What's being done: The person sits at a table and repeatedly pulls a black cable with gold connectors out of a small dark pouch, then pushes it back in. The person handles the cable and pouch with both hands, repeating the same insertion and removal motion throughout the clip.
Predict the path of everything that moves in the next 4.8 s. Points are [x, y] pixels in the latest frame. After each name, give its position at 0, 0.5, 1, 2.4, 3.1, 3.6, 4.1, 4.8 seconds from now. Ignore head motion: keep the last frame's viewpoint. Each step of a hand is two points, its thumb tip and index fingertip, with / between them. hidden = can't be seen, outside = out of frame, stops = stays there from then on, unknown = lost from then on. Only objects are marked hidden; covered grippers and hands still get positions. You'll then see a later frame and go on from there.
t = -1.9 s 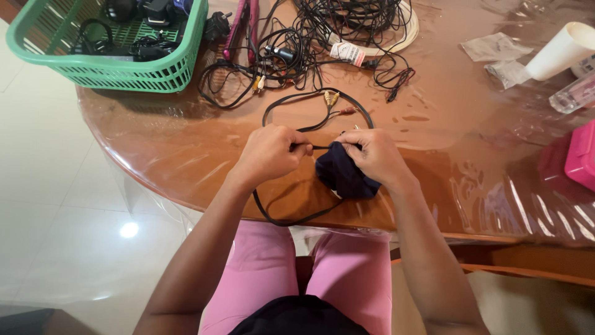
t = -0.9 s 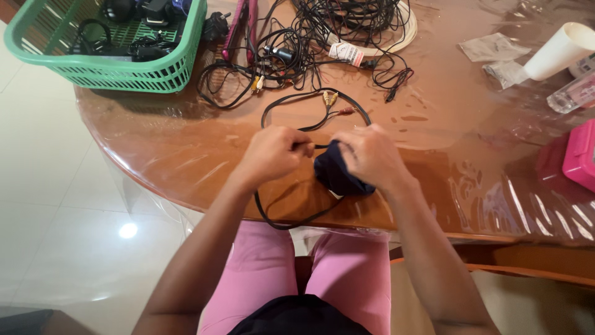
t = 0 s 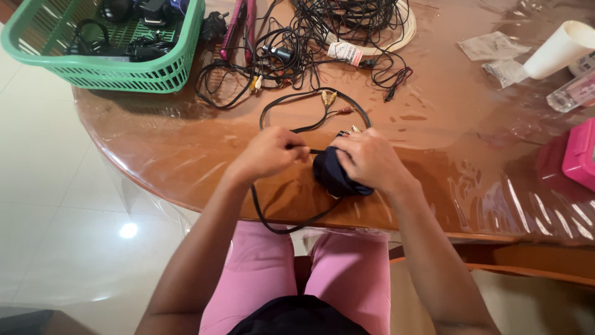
black cable with gold connectors: [315, 151] [314, 148] [315, 148] [322, 150] [327, 128] [332, 98] stops
dark navy cloth pouch: [337, 174] [339, 171] [337, 175] [343, 174] [352, 166] [346, 146] stops
left hand: [305, 149]/[305, 154] [301, 147]/[298, 152] [311, 150]/[308, 154] [317, 150]/[321, 152] [306, 128]/[306, 132] [321, 95]/[317, 92] [332, 100]/[329, 99] [325, 97]/[324, 97]
right hand: [339, 153]/[334, 148] [347, 158]/[341, 151] [328, 152]/[326, 150] [342, 152]/[338, 148] [368, 135]/[363, 130] [353, 101]/[349, 97] [343, 102]/[337, 99] [351, 107]/[347, 105]

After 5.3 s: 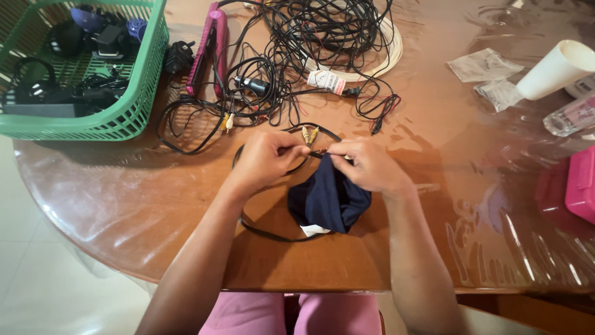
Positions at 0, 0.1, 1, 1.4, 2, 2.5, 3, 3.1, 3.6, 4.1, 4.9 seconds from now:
black cable with gold connectors: [315, 154] [314, 154] [309, 154] [315, 156] [314, 159] [306, 163] [306, 166] [303, 169] [291, 153] [304, 192] [352, 198]
dark navy cloth pouch: [328, 197] [329, 198] [327, 198] [326, 200] [326, 202] [333, 199] [322, 203] [325, 203] [360, 161] [445, 185] [404, 214]
left hand: [305, 150]/[304, 147] [301, 147]/[297, 146] [294, 145]/[286, 146] [312, 157]/[307, 159] [318, 164]/[308, 165] [296, 155]/[290, 164] [308, 160]/[297, 182] [307, 161]/[294, 181] [269, 174]/[263, 179] [229, 141]/[231, 151] [337, 205]/[339, 195]
right hand: [333, 162]/[334, 161] [336, 161]/[336, 159] [338, 162]/[334, 157] [324, 167]/[320, 162] [324, 169]/[321, 166] [346, 168]/[339, 162] [320, 169]/[317, 163] [327, 167]/[325, 161] [430, 131]/[421, 127] [477, 143]/[467, 139] [392, 199]/[388, 195]

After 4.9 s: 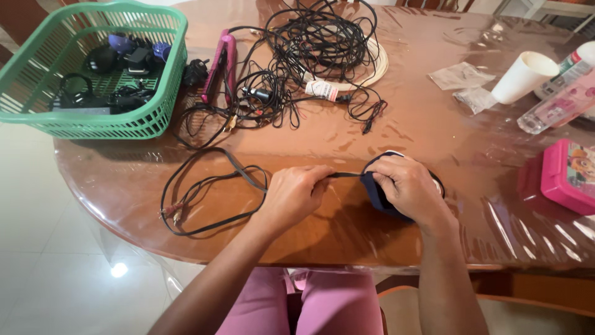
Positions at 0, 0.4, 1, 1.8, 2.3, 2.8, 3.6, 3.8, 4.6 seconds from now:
black cable with gold connectors: [342, 174] [335, 195] [326, 177] [313, 179] [318, 172] [354, 189] [259, 180] [261, 177] [246, 175]
dark navy cloth pouch: [386, 186] [392, 198] [409, 200] [409, 201] [401, 208] [396, 208] [381, 201] [382, 202] [377, 198]
left hand: [329, 179]/[331, 172] [321, 199]/[326, 209] [299, 179]/[305, 182] [298, 175]/[311, 170] [304, 180]/[323, 156] [344, 190]/[344, 189] [339, 176]/[342, 174] [342, 177]/[344, 175] [334, 174]/[334, 174]
right hand: [376, 174]/[372, 170] [366, 191]/[362, 185] [428, 175]/[424, 167] [424, 179]/[416, 180] [401, 187]/[393, 190] [401, 183]/[386, 176] [360, 181]/[352, 172] [367, 184]/[362, 180] [363, 183]/[358, 177]

